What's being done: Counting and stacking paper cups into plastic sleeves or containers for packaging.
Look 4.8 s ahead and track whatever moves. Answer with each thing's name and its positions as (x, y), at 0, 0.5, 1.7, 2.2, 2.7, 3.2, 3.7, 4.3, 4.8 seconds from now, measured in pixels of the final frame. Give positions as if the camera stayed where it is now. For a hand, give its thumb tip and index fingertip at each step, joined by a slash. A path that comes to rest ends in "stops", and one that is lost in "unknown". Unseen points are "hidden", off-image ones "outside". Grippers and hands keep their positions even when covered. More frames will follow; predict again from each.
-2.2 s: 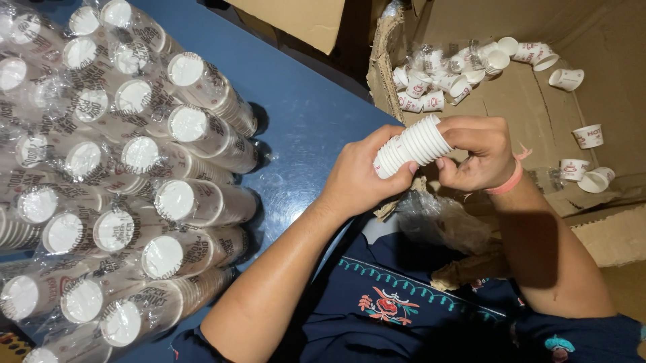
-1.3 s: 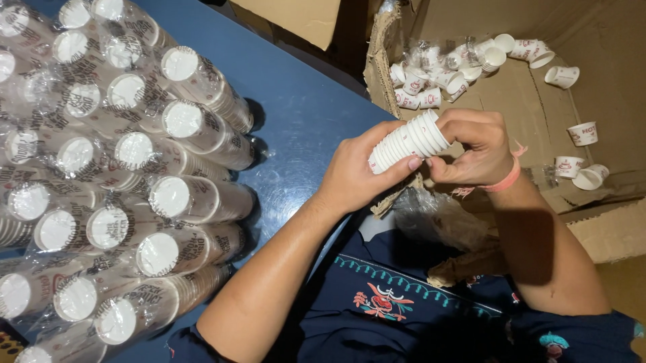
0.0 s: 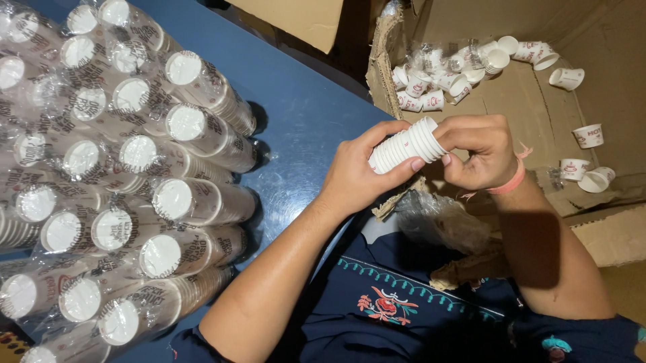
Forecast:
stack of white paper cups: (407, 147) (410, 145) (403, 166) (391, 158) (404, 168) (404, 164) (411, 172) (412, 190) (400, 155)
white paper cup with red print: hidden hidden hidden hidden hidden (429, 131) (443, 166) hidden hidden
left hand: (419, 164)/(408, 128) (419, 164)/(407, 129) (418, 185)/(414, 148) (404, 174)/(399, 140) (418, 187)/(413, 151) (419, 182)/(413, 145) (425, 195)/(419, 153) (424, 209)/(444, 163) (413, 169)/(399, 127)
right hand: (445, 152)/(433, 150) (442, 153)/(442, 149) (435, 190)/(434, 173) (422, 201)/(419, 178) (417, 201)/(415, 183) (435, 144)/(436, 134) (451, 185)/(442, 176) (403, 209)/(430, 163) (406, 197)/(425, 155)

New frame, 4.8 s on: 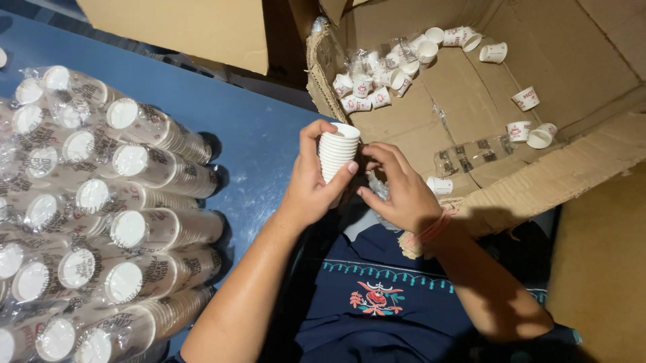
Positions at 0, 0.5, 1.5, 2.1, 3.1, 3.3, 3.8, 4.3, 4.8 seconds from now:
stack of white paper cups: (338, 153) (340, 151) (339, 150) (330, 154) (327, 149) (330, 149) (326, 149) (330, 142) (325, 144)
torn open cardboard box: (460, 99) (460, 99) (459, 107) (463, 100) (462, 90) (469, 94) (468, 92) (488, 85) (483, 87)
left hand: (353, 164)/(331, 128) (356, 158)/(337, 123) (355, 159)/(338, 124) (347, 158)/(326, 123) (344, 151)/(323, 117) (345, 153)/(325, 119) (344, 150)/(321, 118) (347, 145)/(325, 112) (342, 145)/(321, 112)
right hand: (361, 191)/(367, 148) (460, 155)/(474, 124) (471, 164)/(475, 165) (483, 156)/(582, 144) (571, 114)/(595, 77) (474, 128)/(503, 89) (435, 187)/(433, 166) (487, 206)/(472, 178) (442, 162)/(435, 161)

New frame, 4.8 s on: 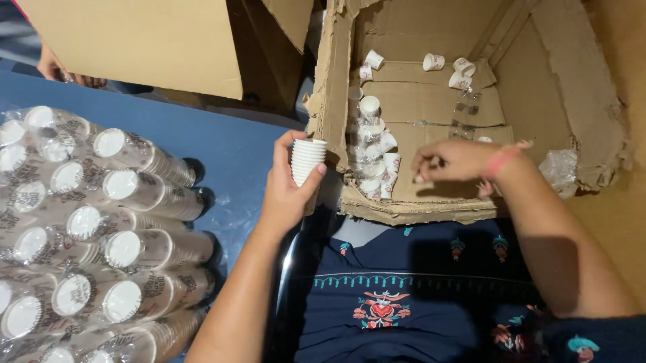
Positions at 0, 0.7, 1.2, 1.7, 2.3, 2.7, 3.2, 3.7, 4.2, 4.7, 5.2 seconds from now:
stack of white paper cups: (307, 164) (311, 163) (342, 187) (347, 194) (342, 193) (346, 188) (344, 192) (346, 190) (343, 192) (271, 160) (249, 164)
white paper cup with red print: hidden (428, 145) (385, 148) hidden hidden hidden hidden hidden hidden hidden hidden
white paper cup with red print: hidden hidden hidden (392, 172) (396, 174) (368, 160) hidden hidden hidden hidden hidden
left hand: (322, 166)/(302, 135) (326, 167)/(306, 135) (351, 201)/(344, 155) (356, 207)/(354, 166) (354, 206)/(349, 163) (354, 205)/(349, 148) (353, 206)/(352, 161) (357, 205)/(355, 158) (352, 209)/(352, 151) (270, 143)/(247, 124) (226, 153)/(258, 141)
right hand: (420, 176)/(414, 176) (419, 150)/(433, 149) (397, 159)/(384, 158) (401, 143)/(386, 137) (401, 177)/(392, 167) (391, 176)/(382, 173) (386, 164)/(378, 163) (381, 178)/(375, 159) (359, 188)/(348, 184) (386, 177)/(390, 165) (386, 184)/(384, 171)

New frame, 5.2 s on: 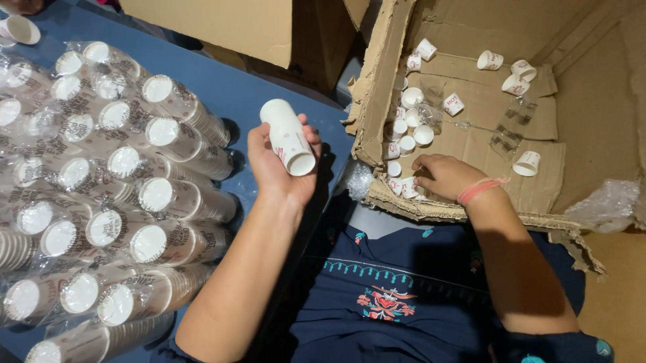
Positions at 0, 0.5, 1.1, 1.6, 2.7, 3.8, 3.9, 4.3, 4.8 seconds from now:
stack of white paper cups: (288, 137) (370, 170) (379, 173) (383, 182) stops
left hand: (268, 123)/(300, 116) (375, 158)/(377, 123) (390, 166)/(392, 127) (392, 177)/(396, 134) stops
right hand: (418, 181)/(417, 167) (418, 183)/(399, 165) (425, 167)/(429, 159) (429, 180)/(429, 170) (414, 179)/(391, 157) (404, 196)/(400, 188) (407, 197)/(415, 192) (414, 206)/(402, 197) (404, 203)/(398, 192)

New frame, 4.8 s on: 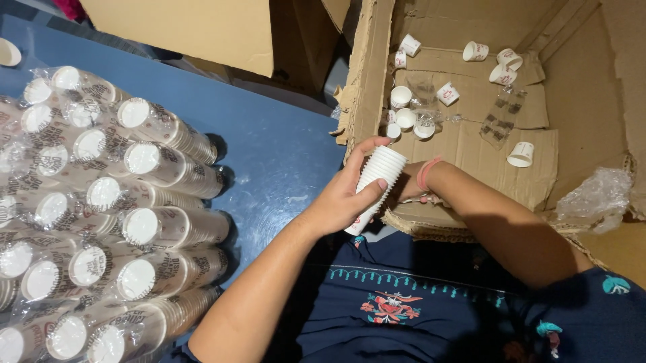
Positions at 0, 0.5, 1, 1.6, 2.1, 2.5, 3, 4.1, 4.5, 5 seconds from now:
stack of white paper cups: (376, 189) (377, 187) (383, 194) (372, 191) (384, 203) (432, 159) (295, 162) (436, 172) (373, 188) (371, 196)
few nested white paper cups: hidden (458, 100) (418, 157) hidden hidden hidden hidden hidden hidden hidden
white paper cup with red print: hidden hidden hidden (417, 129) (417, 129) (417, 129) (417, 129) (417, 129) (426, 134) (434, 138)
left hand: (385, 183)/(385, 138) (386, 178)/(386, 137) (393, 195)/(388, 130) (382, 166)/(381, 138) (379, 174)/(387, 151) (390, 185)/(385, 176) (407, 220)/(412, 212) (388, 160)/(413, 183) (392, 173)/(397, 146) (393, 185)/(388, 146)
right hand: (396, 204)/(389, 193) (469, 77)/(462, 100) (437, 163)/(426, 163) (379, 212)/(375, 171) (375, 207)/(378, 174) (391, 181)/(408, 137) (287, 206)/(297, 160) (420, 185)/(418, 136) (407, 188)/(388, 133) (438, 165)/(424, 156)

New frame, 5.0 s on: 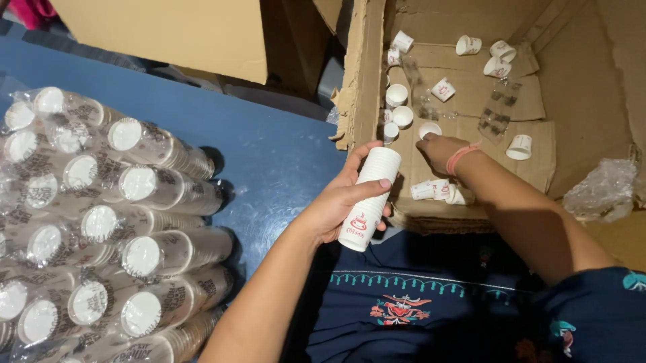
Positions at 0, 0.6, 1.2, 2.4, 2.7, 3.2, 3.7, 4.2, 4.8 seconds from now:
stack of white paper cups: (368, 199) (374, 217) (385, 218) (373, 216) (375, 213) (368, 196) (407, 229) (412, 247) (452, 236)
clear printed plastic sleeve: (417, 85) (417, 85) (421, 88) (413, 143) (421, 147) (402, 131) (431, 177) (454, 200) (375, 158)
left hand: (389, 187)/(383, 146) (400, 216)/(398, 162) (409, 217)/(407, 167) (390, 227)/(382, 153) (390, 226)/(382, 143) (384, 207)/(369, 134) (406, 239)/(430, 207) (423, 282)/(445, 210) (342, 169)/(303, 132)
right hand: (436, 159)/(421, 150) (441, 137)/(418, 109) (449, 140)/(424, 126) (456, 173)/(458, 149) (452, 178)/(445, 155) (448, 170)/(458, 154) (445, 221)/(378, 215) (411, 239)/(389, 209) (460, 259)/(435, 207)

